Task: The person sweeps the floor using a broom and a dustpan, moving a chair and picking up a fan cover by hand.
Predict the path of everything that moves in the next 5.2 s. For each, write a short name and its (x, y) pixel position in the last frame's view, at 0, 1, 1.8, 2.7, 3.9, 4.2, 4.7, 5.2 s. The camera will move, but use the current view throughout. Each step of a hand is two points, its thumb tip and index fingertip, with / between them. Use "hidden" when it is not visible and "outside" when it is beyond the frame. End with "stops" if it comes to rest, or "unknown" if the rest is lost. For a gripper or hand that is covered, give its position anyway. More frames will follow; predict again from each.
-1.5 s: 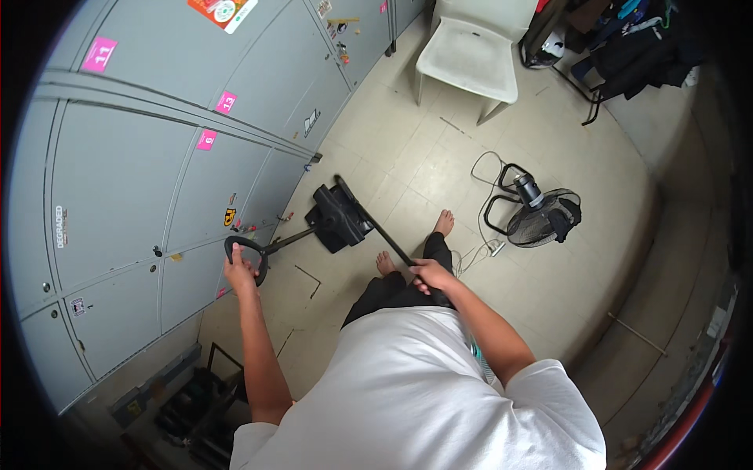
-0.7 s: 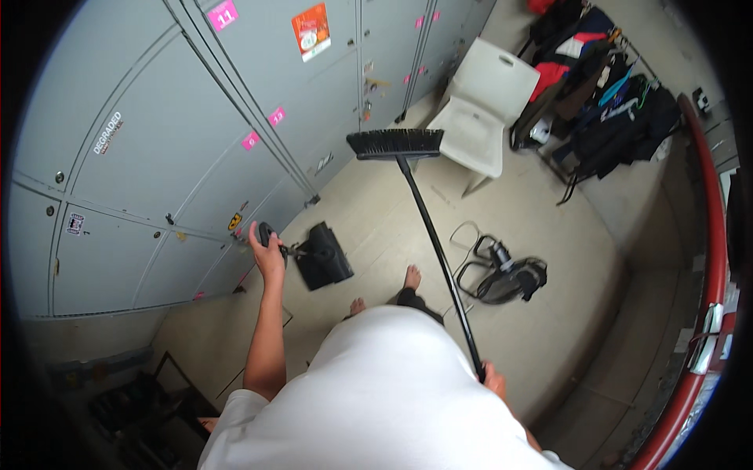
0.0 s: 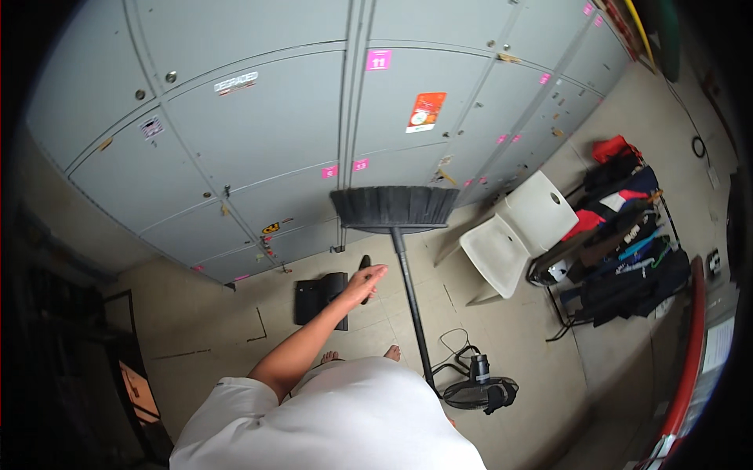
black broom: (407, 280) (361, 296) (433, 290) (537, 303) (445, 216) (402, 228) (401, 237) (417, 236)
black long-handled dustpan: (324, 297) (306, 302) (369, 307) (391, 291) (434, 254) (428, 256) (431, 255) (440, 252)
white plastic chair: (513, 235) (513, 235) (513, 235) (513, 235) (513, 235) (513, 235) (519, 250) (536, 302)
left hand: (383, 269)/(385, 271) (361, 276)/(358, 290) (336, 259)/(328, 241) (376, 259)/(370, 260) (415, 234)/(415, 239) (397, 230)/(400, 237) (397, 234)/(396, 238) (415, 231)/(415, 236)
right hand: (432, 410)/(435, 414) (408, 371)/(415, 357) (425, 406)/(426, 411) (488, 378)/(482, 389) (501, 222)/(495, 219) (557, 183)/(556, 178) (571, 244)/(576, 245) (591, 320)/(595, 322)

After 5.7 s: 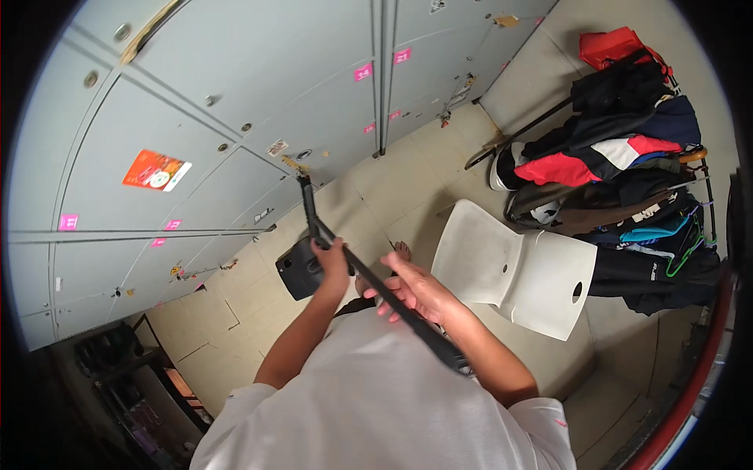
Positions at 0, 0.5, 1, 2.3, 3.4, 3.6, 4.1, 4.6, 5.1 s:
black broom: (353, 261) (407, 254) (404, 203) (475, 166) (459, 195) (450, 185) (388, 234) (442, 215) (444, 241)
black long-handled dustpan: (301, 268) (287, 268) (323, 226) (367, 188) (368, 194) (367, 199) (343, 208) (332, 207) (336, 210)
left hand: (339, 239)/(317, 236) (265, 279)/(261, 275) (275, 258)/(265, 246) (271, 225)/(265, 216) (267, 226)/(261, 218) (264, 223)/(259, 215) (254, 230)/(252, 221) (240, 244)/(239, 234) (233, 246)/(233, 235)
right hand: (398, 260)/(380, 273) (449, 332)/(451, 333) (445, 234)/(443, 222) (476, 229)/(478, 226) (463, 257)/(472, 243) (437, 227)/(447, 218) (399, 298)/(407, 287) (435, 261)/(446, 252) (438, 304)/(447, 294)

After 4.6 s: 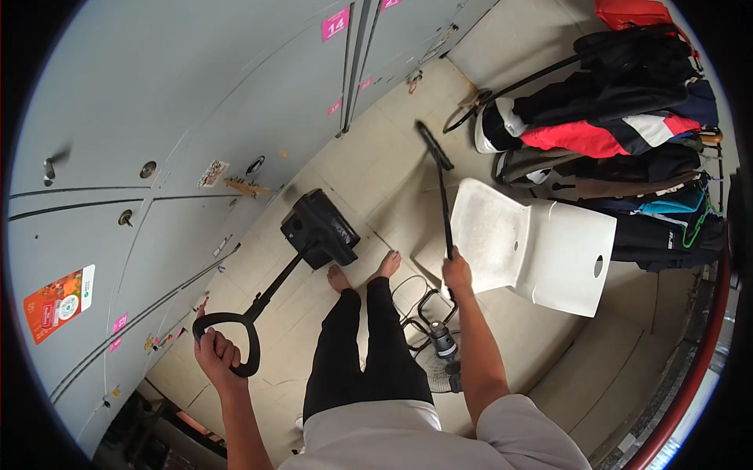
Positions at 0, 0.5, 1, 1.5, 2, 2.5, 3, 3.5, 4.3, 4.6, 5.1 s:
black broom: (445, 202) (450, 232) (449, 199) (456, 189) (380, 260) (423, 179) (466, 98) (476, 122) (372, 264) (412, 269) (355, 304)
black long-handled dustpan: (314, 236) (319, 236) (329, 234) (332, 231) (335, 237) (328, 226) (338, 205) (342, 198) (324, 256) (313, 282) (292, 303)
left hand: (209, 330)/(202, 310) (200, 332)/(194, 312) (200, 335)/(193, 316) (202, 334)/(195, 315) (214, 317)/(207, 296) (210, 327)/(202, 308) (208, 327)/(202, 314) (216, 316)/(210, 303) (214, 310)/(210, 294) (207, 336)/(207, 323) (195, 333)/(197, 340)
right hand: (448, 261)/(456, 246) (459, 307)/(466, 293) (426, 232)/(435, 223) (427, 224)/(438, 222) (389, 332)/(390, 321) (423, 238)/(425, 228) (461, 125)/(459, 129) (514, 162)/(507, 161) (422, 317)/(414, 307) (445, 315)/(438, 304) (405, 344)/(393, 335)

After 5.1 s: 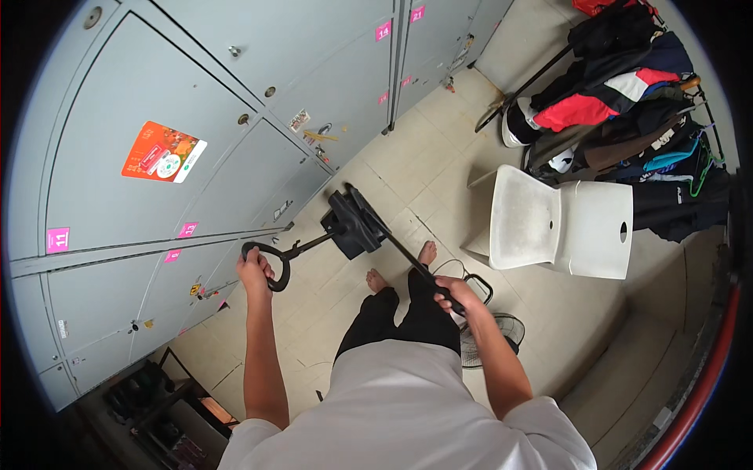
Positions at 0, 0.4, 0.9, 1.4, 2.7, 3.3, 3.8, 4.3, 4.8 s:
black broom: (398, 244) (406, 205) (401, 259) (377, 279) (344, 249) (343, 244) (328, 246) (315, 258) (357, 233)
black long-handled dustpan: (346, 228) (336, 237) (328, 248) (340, 254) (387, 242) (385, 233) (360, 236) (339, 232) (383, 209)
white plastic chair: (557, 224) (557, 224) (557, 224) (557, 224) (557, 224) (547, 226) (521, 209) (476, 156) (465, 118)
left hand: (256, 247)/(257, 254) (248, 275)/(249, 270) (246, 273)/(247, 264) (275, 266)/(271, 251) (295, 265)/(294, 266) (291, 264)/(291, 267) (292, 264)/(290, 265) (293, 284)/(290, 284) (320, 267)/(315, 268)
right hand: (439, 282)/(430, 277) (418, 243)/(418, 240) (456, 308)/(449, 300) (391, 305)/(388, 308) (571, 252)/(580, 248) (613, 250)/(613, 248) (577, 221)/(578, 211) (528, 148)/(527, 138) (529, 82)/(532, 77)

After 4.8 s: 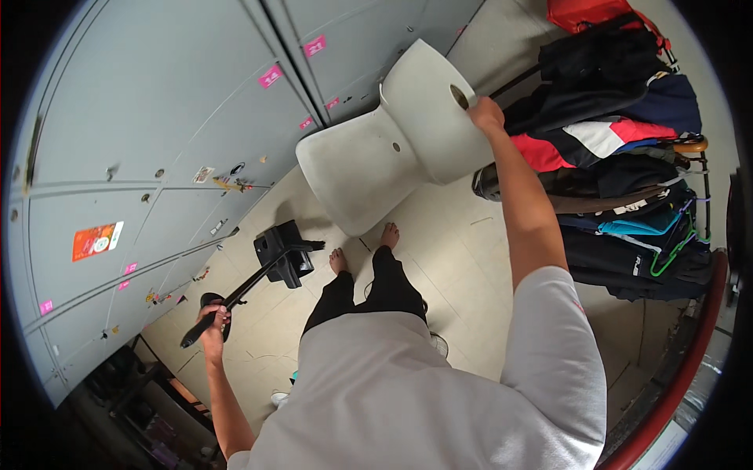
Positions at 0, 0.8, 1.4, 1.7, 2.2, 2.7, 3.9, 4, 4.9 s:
black broom: (256, 277) (294, 273) (364, 337) (413, 334) (486, 291) (457, 290) (475, 325) (483, 325) (445, 335)
black long-handled dustpan: (281, 255) (295, 266) (284, 314) (332, 317) (419, 320) (464, 311) (489, 278) (490, 275) (493, 268)
white plastic chair: (397, 143) (413, 136) stops
left hand: (223, 308)/(221, 308) (258, 289)/(267, 280) (228, 299)/(220, 280) (281, 303)/(274, 282) (365, 311)/(359, 288) (457, 269)/(451, 249) (504, 218)/(507, 210) (504, 214)/(507, 205) (513, 227)/(520, 218)
right hand: (471, 111)/(478, 103) (236, 301)/(240, 304) (388, 384)/(384, 385) (394, 386)/(391, 386) (467, 324)/(463, 324) (430, 327)/(428, 324) (446, 376)/(443, 369) (454, 363)/(449, 357) (406, 350)/(400, 349)

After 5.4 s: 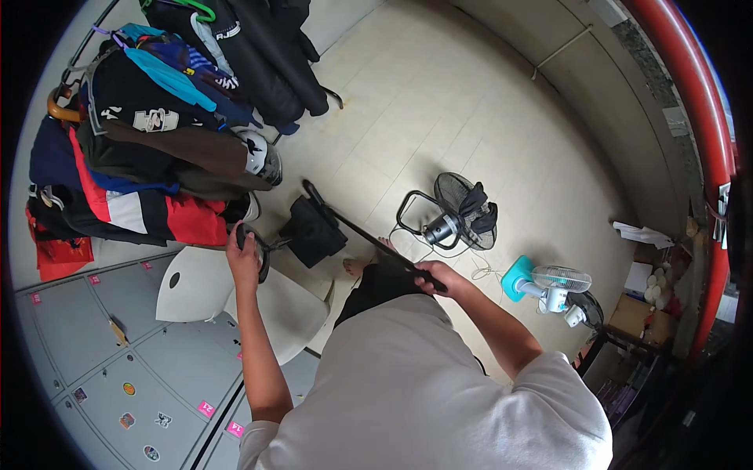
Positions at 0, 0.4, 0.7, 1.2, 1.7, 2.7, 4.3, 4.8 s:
black broom: (366, 236) (412, 194) (427, 159) (468, 109) (395, 139) (368, 79) (372, 80) (363, 82)
black long-handled dustpan: (309, 233) (312, 231) (324, 200) (347, 108) (350, 112) (380, 149) (399, 146) (403, 147)
black floor fan: (455, 216) (455, 216) (455, 216) (455, 216) (455, 216) (455, 216) (438, 221) (442, 220)
left hand: (251, 233)/(243, 220) (257, 228)/(248, 214) (285, 180)/(277, 165) (294, 117)/(288, 105) (291, 116)/(286, 105) (344, 70)/(341, 72) (344, 60)/(346, 63) (338, 59)/(341, 60)
right hand: (417, 263)/(414, 270) (443, 253)/(439, 256) (445, 207)/(444, 213) (480, 138)/(480, 142) (445, 177)/(439, 180) (363, 90)/(351, 102) (446, 247)/(442, 252) (469, 240)/(468, 241)

